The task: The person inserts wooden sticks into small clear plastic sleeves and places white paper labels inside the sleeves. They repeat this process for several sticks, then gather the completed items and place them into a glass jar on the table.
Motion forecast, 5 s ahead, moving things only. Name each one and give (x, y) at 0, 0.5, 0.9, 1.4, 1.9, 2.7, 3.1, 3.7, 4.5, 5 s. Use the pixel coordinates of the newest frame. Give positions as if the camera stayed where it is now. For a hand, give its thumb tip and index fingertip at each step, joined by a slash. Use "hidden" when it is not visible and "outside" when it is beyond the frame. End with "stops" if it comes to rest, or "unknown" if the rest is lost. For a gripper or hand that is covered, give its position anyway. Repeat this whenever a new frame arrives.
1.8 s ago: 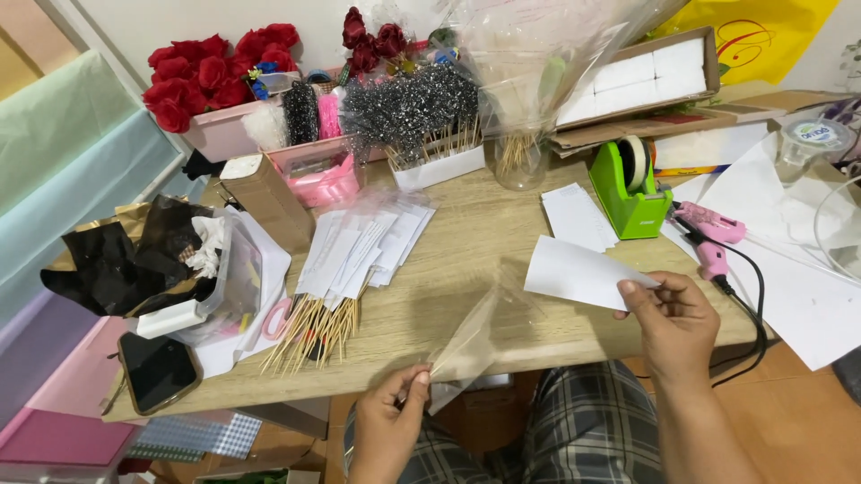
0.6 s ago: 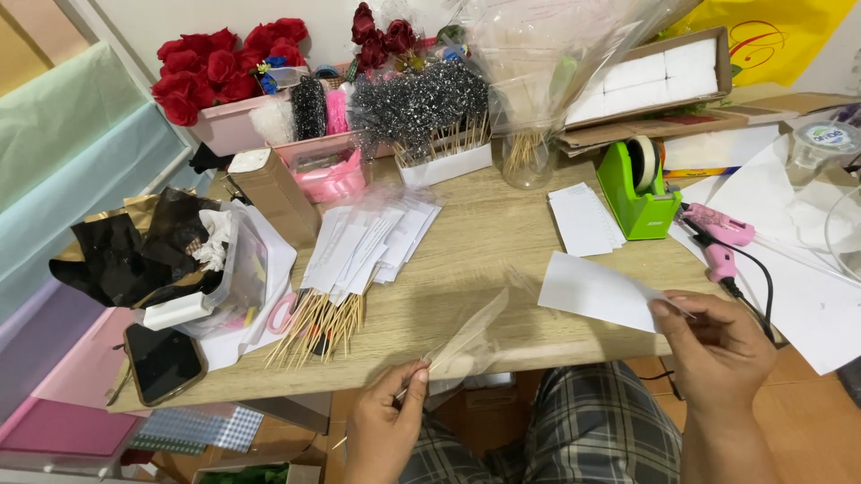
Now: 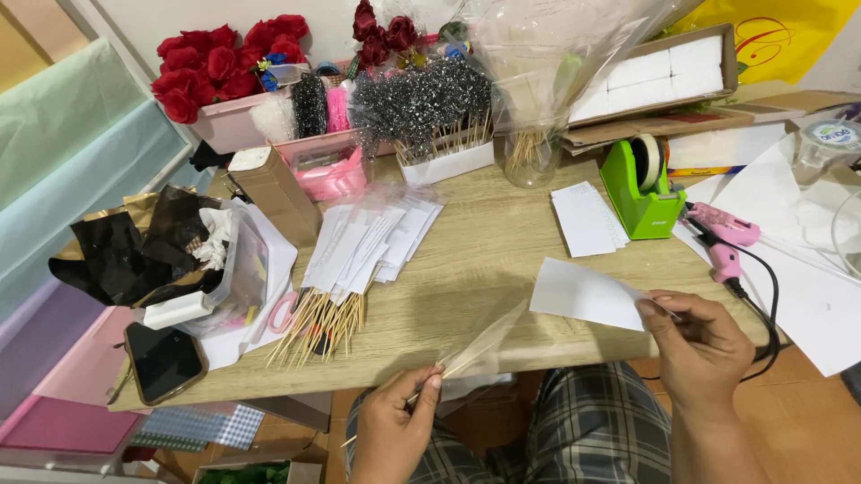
white paper label: (589, 294) (603, 292) (591, 296) (595, 312) (596, 315) (591, 317) (570, 310) (559, 319) (544, 324) (545, 317)
left hand: (436, 380)/(441, 367) (437, 381)/(444, 369) (448, 378)/(455, 367) (438, 377)/(442, 361) (433, 378)/(437, 363) (432, 383)/(436, 364) (436, 375)/(439, 362) (437, 369)/(429, 348) (440, 370)/(442, 360) (436, 366)/(438, 356)
right hand: (647, 307)/(666, 301) (660, 305)/(683, 305) (645, 304)/(664, 300) (640, 313)/(656, 283) (646, 314)/(657, 281) (639, 316)/(644, 280) (613, 308)/(617, 269) (588, 310)/(584, 279) (572, 312)/(566, 281) (578, 305)/(576, 277)

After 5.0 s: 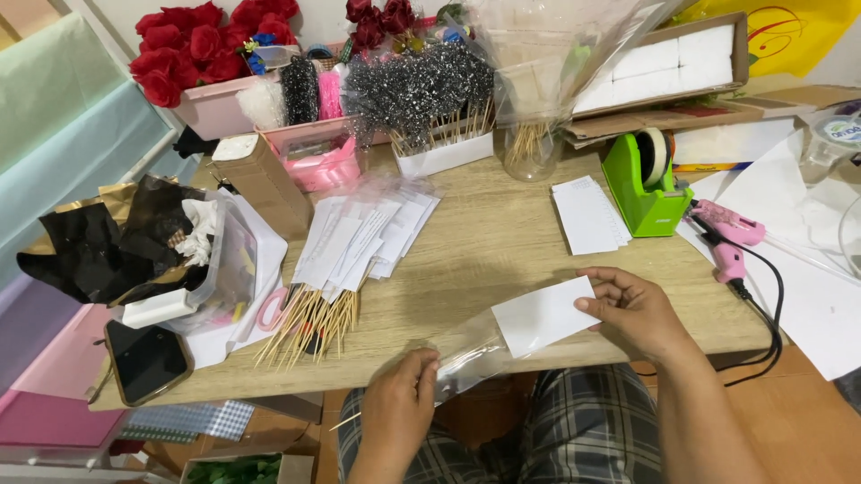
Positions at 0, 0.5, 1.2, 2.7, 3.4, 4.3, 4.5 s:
clear plastic sleeve on a wooden stick: (484, 347) (493, 343) (510, 347) (508, 362) (512, 357) (371, 267) (332, 250)
white paper label: (545, 316) (552, 319) (532, 336) (519, 359) (527, 352) (377, 260) (334, 244)
left hand: (433, 367)/(435, 356) (433, 371)/(438, 357) (444, 373)/(447, 359) (454, 374)/(451, 357) (445, 382)/(449, 361) (332, 331)/(331, 316) (303, 306)/(303, 291)
right hand: (579, 304)/(578, 275) (591, 310)/(591, 274) (588, 315)/(581, 278) (581, 345)/(569, 292) (596, 341)/(588, 275) (599, 279)/(605, 247) (596, 281)/(599, 252)

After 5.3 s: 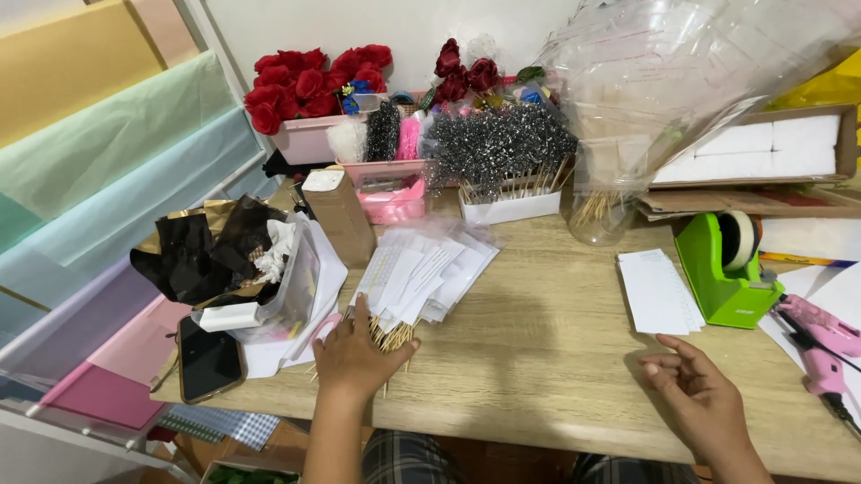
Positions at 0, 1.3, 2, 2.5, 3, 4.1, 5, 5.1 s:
left hand: (417, 340)/(360, 295) (420, 331)/(375, 276) (292, 375)/(287, 340) (343, 373)/(301, 342) (502, 266)/(471, 224) (490, 241)/(457, 208) (498, 238)/(468, 208) (497, 238)/(468, 208)
right hand: (652, 372)/(658, 337) (654, 370)/(657, 338) (652, 370)/(656, 341) (647, 371)/(650, 344) (655, 352)/(660, 325) (666, 192)/(765, 132) (680, 149)/(683, 133) (673, 159)/(669, 129)

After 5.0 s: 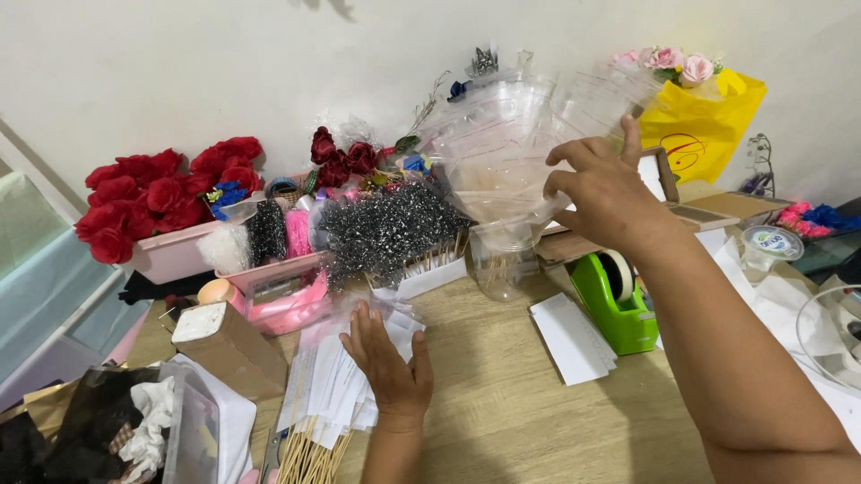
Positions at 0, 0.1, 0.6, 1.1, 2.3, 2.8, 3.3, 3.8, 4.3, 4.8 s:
bunch of clear sleeves on sticks: (579, 141) (579, 141) (579, 141) (587, 138) (701, 80) (827, 125) (530, 375) (480, 386) (477, 370) (477, 370)
left hand: (416, 335)/(377, 312) (415, 336)/(378, 313) (416, 334)/(383, 312) (422, 335)/(388, 311) (423, 336)/(388, 307) (421, 334)/(384, 307) (389, 338)/(345, 319) (389, 336)/(349, 316) (486, 405)/(461, 411) (486, 416)/(458, 400)
right hand: (555, 217)/(553, 203) (552, 224)/(541, 199) (550, 236)/(527, 170) (595, 164)/(609, 137) (647, 110)/(658, 96) (781, 139)/(809, 124) (531, 379)/(531, 364) (509, 389)/(518, 350) (561, 299)/(560, 290) (546, 346)/(554, 313)

